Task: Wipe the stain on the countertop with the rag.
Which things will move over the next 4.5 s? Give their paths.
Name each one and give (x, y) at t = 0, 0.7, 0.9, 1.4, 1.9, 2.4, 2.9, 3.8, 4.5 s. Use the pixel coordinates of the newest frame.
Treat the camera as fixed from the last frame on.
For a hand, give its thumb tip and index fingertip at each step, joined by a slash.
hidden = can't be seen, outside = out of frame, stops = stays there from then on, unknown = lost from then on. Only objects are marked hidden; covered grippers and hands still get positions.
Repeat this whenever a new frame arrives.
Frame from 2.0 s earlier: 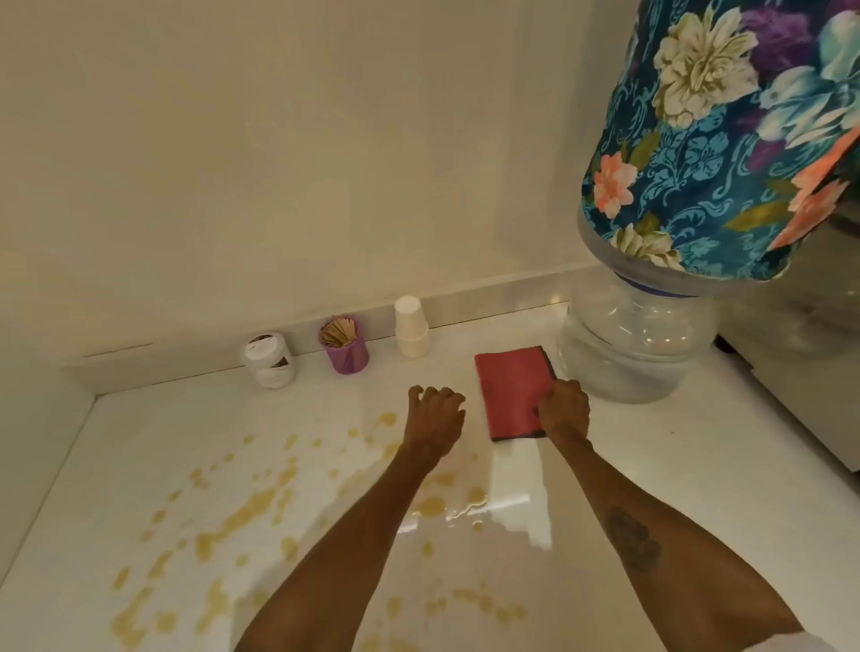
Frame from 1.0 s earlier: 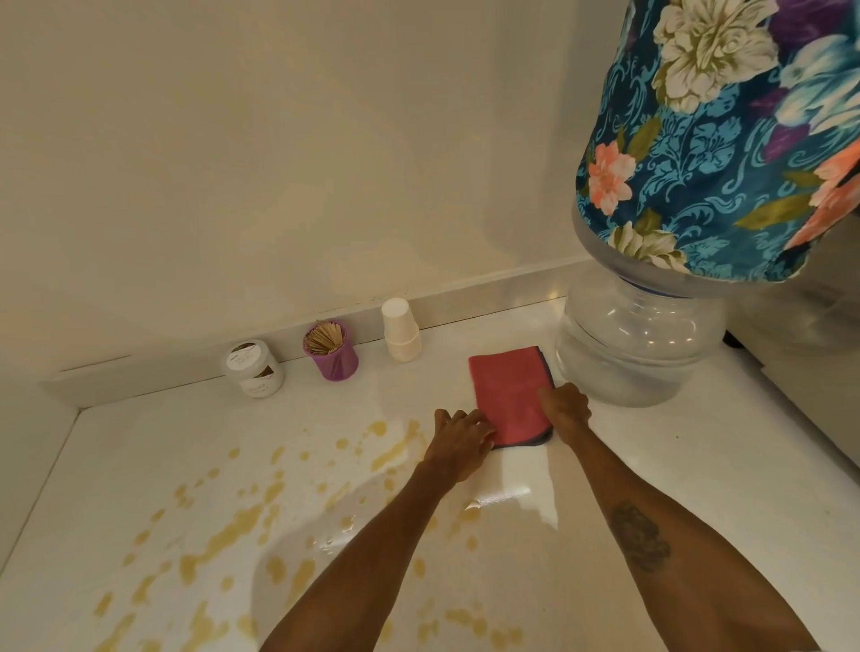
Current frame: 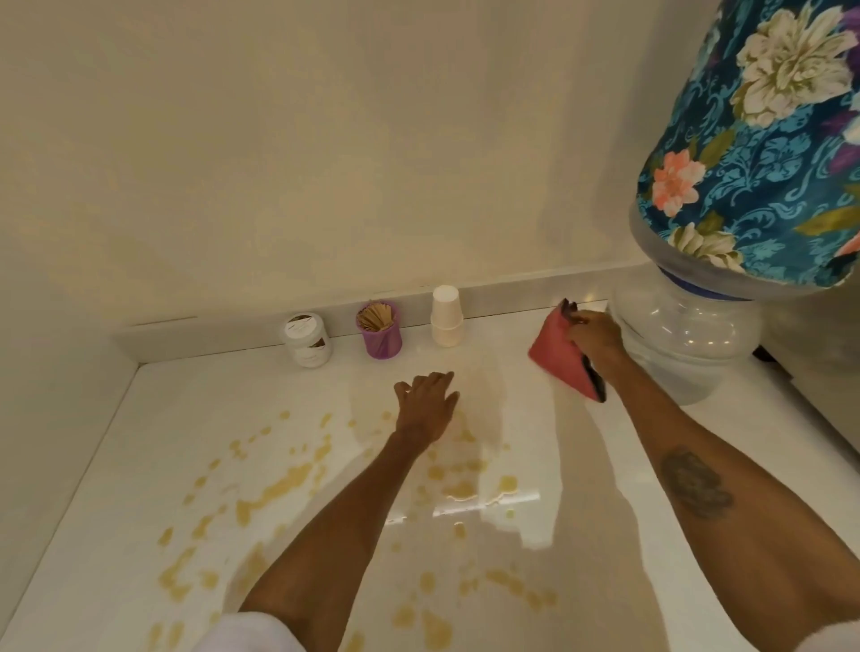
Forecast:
pink-red rag with dark gray backing: (566, 352) (486, 410) (478, 429) (489, 439) (466, 417) (451, 424) (387, 440) (323, 424) (273, 462)
left hand: (454, 392)/(450, 372) (234, 451)/(230, 435) (171, 469)/(164, 455) (148, 494)/(145, 466) (141, 499)/(140, 473) (127, 501)/(139, 470) (126, 506)/(123, 473) (111, 507)/(117, 474) (121, 509)/(121, 475)
right hand: (570, 332)/(566, 318) (475, 436)/(481, 439) (458, 441)/(474, 457) (476, 418)/(489, 396) (435, 405)/(454, 378) (421, 406)/(444, 381) (356, 437)/(358, 403) (290, 419)/(301, 389) (229, 469)/(233, 433)

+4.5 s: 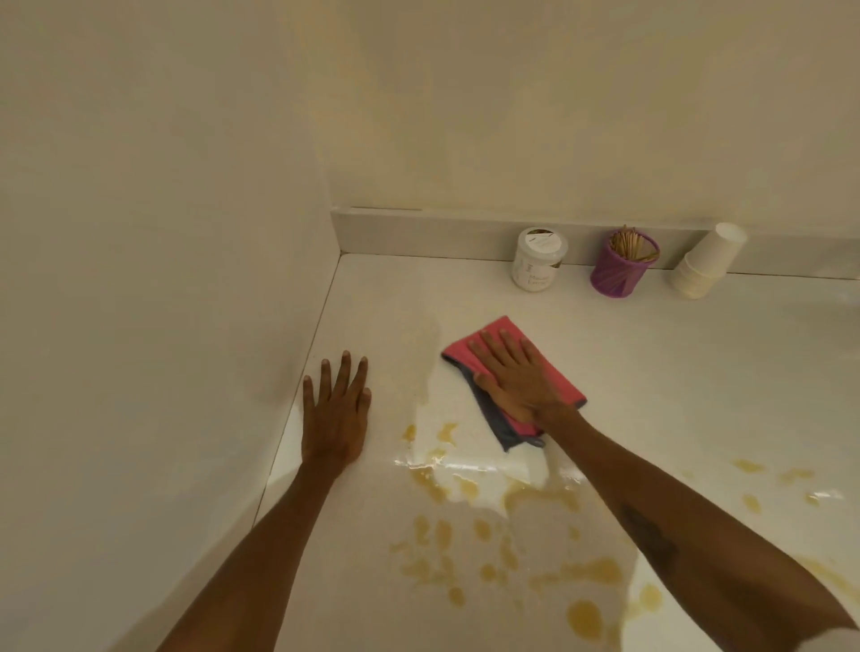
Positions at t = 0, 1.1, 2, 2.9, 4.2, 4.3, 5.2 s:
pink-red rag with dark gray backing: (513, 380) (497, 520) (477, 537) (575, 619) (687, 490) (669, 517) (767, 553)
left hand: (362, 393)/(357, 358) (363, 410)/(357, 374) (367, 455)/(357, 416) (402, 464)/(389, 425) (431, 476)/(405, 433) stops
right hand: (473, 376)/(472, 340) (457, 527)/(444, 472) (423, 543)/(428, 487) (531, 620)/(519, 555) (643, 477)/(645, 437) (626, 507)/(627, 462) (736, 539)/(729, 491)

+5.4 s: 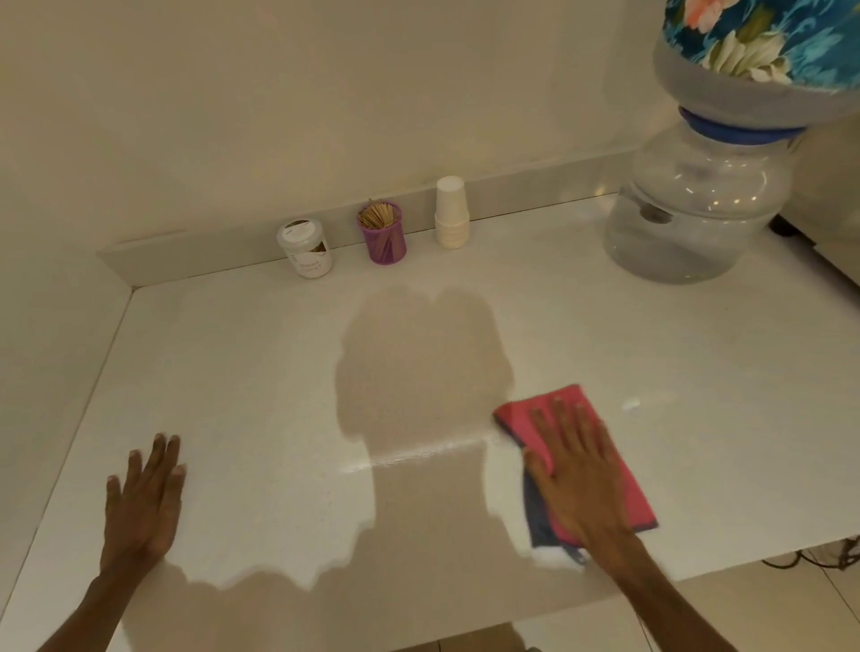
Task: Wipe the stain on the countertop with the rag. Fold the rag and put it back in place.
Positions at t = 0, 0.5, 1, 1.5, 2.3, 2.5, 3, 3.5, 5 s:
pink-red rag with dark gray backing: (575, 468) (431, 448) (411, 502) (509, 387) (461, 373) (463, 373) (464, 371) (472, 364) (562, 260)
left hand: (178, 470)/(172, 442) (173, 471)/(166, 445) (176, 469)/(170, 441) (172, 468)/(167, 441) (171, 471)/(162, 441) (163, 458)/(168, 438) (247, 388)/(255, 374) (342, 356)/(353, 354) (523, 243)/(525, 233)
right hand: (549, 442)/(557, 405) (389, 440)/(403, 401) (394, 495)/(388, 450) (475, 374)/(489, 341) (414, 374)/(417, 368) (421, 373)/(422, 361) (413, 370)/(425, 348) (447, 344)/(445, 343) (596, 259)/(582, 239)

